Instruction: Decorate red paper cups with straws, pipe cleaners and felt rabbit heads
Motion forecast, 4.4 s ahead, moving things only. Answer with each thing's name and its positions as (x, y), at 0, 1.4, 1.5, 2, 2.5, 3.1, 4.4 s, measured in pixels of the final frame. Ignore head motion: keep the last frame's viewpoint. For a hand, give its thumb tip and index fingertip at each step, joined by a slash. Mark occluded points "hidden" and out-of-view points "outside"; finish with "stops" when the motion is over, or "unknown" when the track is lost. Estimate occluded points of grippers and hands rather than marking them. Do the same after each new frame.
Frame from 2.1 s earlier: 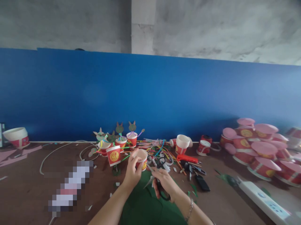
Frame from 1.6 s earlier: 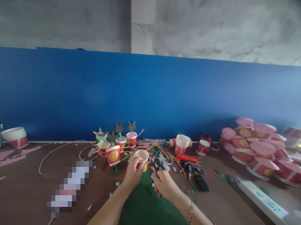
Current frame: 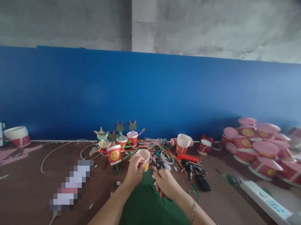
red paper cup: (143, 159) (142, 159) (142, 158) (143, 158) (144, 155) (142, 154) (144, 152)
black-handled scissors: (156, 174) (153, 168) (156, 174) (153, 168) (161, 169) (159, 170) (159, 171)
left hand: (144, 162)/(145, 163) (143, 161)/(143, 162) (142, 161)/(143, 161) (144, 161)/(144, 162) (144, 159)/(138, 151) (144, 159)/(136, 149) (145, 160)/(138, 148)
right hand: (152, 173)/(153, 184) (151, 171)/(150, 177) (152, 168)/(149, 175) (154, 171)/(151, 171) (155, 158)/(149, 159) (155, 166)/(154, 176) (153, 163)/(147, 165)

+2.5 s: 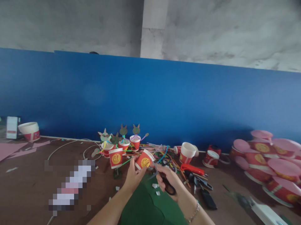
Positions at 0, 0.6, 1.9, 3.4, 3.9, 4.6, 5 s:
red paper cup: (145, 161) (144, 160) (145, 158) (143, 171) (144, 173) (133, 161) (135, 162)
black-handled scissors: (162, 178) (160, 179) (160, 181) (157, 178) (161, 177) (149, 189) (149, 189)
left hand: (145, 165)/(139, 156) (145, 166)/(137, 154) (146, 166)/(139, 154) (146, 165)/(140, 156) (143, 165)/(145, 159) (138, 159)/(132, 154) (140, 161)/(134, 155)
right hand: (156, 166)/(150, 166) (156, 174)/(155, 185) (154, 171)/(148, 172) (156, 178)/(154, 181) (157, 164)/(159, 174) (156, 185)/(149, 169) (179, 166)/(175, 167)

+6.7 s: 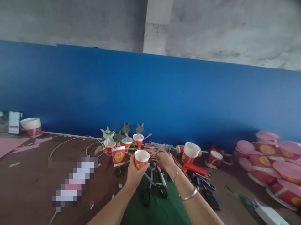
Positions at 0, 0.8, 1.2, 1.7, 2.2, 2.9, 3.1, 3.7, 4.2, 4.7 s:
red paper cup: (141, 161) (140, 159) (146, 164) (149, 168) (152, 175) (151, 172) (152, 174) (155, 174) (145, 166) (137, 159)
wooden stick: hidden (162, 142) (169, 157) (169, 158) (169, 160) (165, 161) (165, 163) (149, 173) (149, 173) (155, 189)
left hand: (147, 162)/(140, 155) (147, 162)/(139, 153) (150, 166)/(147, 156) (152, 172)/(149, 158) (155, 177)/(154, 162) (155, 174)/(151, 159) (158, 180)/(154, 166) (162, 185)/(159, 168) unknown
right hand: (158, 160)/(157, 161) (171, 155)/(170, 157) (183, 155)/(175, 153) (184, 154)/(176, 153) (179, 160)/(173, 160) (169, 160)/(171, 162) (169, 162)/(173, 168) (161, 167)/(162, 166) (147, 176)/(152, 190) (156, 200)/(169, 218)

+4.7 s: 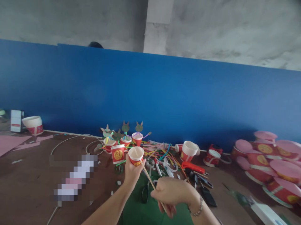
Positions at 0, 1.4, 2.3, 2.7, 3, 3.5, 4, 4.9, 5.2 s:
red paper cup: (136, 157) (145, 164) stops
wooden stick: (153, 186) (152, 162) (154, 164) (154, 164) (154, 165) (154, 162) stops
left hand: (144, 158)/(135, 152) (152, 167)/(148, 156) (154, 172)/(151, 160) (153, 171)/(150, 159) (153, 170)/(150, 160) (152, 168)/(149, 159) (153, 171)/(149, 158) (153, 169)/(148, 158) (152, 168)/(149, 158)
right hand: (154, 196)/(165, 213) (149, 166)/(147, 166) (156, 173)/(152, 175) (151, 169)/(151, 173) (151, 168)/(151, 173) (151, 169)/(148, 169) (153, 170)/(150, 171) (153, 169)/(150, 169) (151, 169)/(148, 169)

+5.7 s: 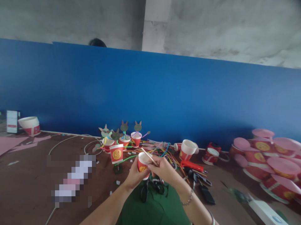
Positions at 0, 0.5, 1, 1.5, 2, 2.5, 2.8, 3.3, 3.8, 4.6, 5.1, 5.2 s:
red paper cup: (144, 164) (143, 164) (135, 159) (136, 159) (137, 159) (137, 159) (136, 158) (130, 155) (135, 157) (136, 159) stops
wooden stick: (154, 162) (154, 157) (172, 179) (165, 179) (163, 184) (162, 186) (162, 177) (150, 193) (155, 193) (152, 195) stops
left hand: (151, 168)/(147, 157) (150, 165)/(146, 155) (140, 157)/(135, 151) (141, 158)/(136, 152) (141, 159)/(137, 152) (143, 160)/(138, 155) (143, 161)/(137, 155) (140, 156)/(132, 150) (142, 159)/(134, 152) (145, 164)/(134, 151) stops
right hand: (149, 167)/(146, 167) (148, 161)/(147, 161) (161, 168)/(154, 172) (154, 167)/(149, 171) (150, 168)/(145, 170) (148, 170)/(141, 169) (148, 166)/(141, 168) (141, 180)/(138, 175) (141, 171)/(139, 174) (140, 177)/(143, 186) (141, 174)/(139, 189) (141, 173)/(137, 188)

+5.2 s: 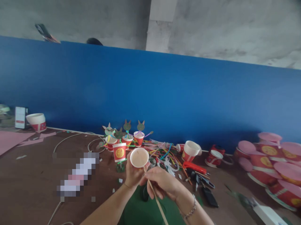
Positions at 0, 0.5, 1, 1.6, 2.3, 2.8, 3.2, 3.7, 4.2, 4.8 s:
wooden stick: (155, 194) (155, 192) (157, 190) (158, 189) (160, 186) (160, 186) (159, 186) (159, 186) (151, 174) (151, 175)
right hand: (144, 173)/(140, 187) (145, 173)/(140, 184) (144, 169)/(142, 176) (145, 167)/(145, 178) (147, 165)/(146, 176) (147, 164)/(146, 175) (146, 164)/(146, 175) (146, 161)/(147, 172) (145, 164)/(150, 175) (147, 162)/(149, 175)

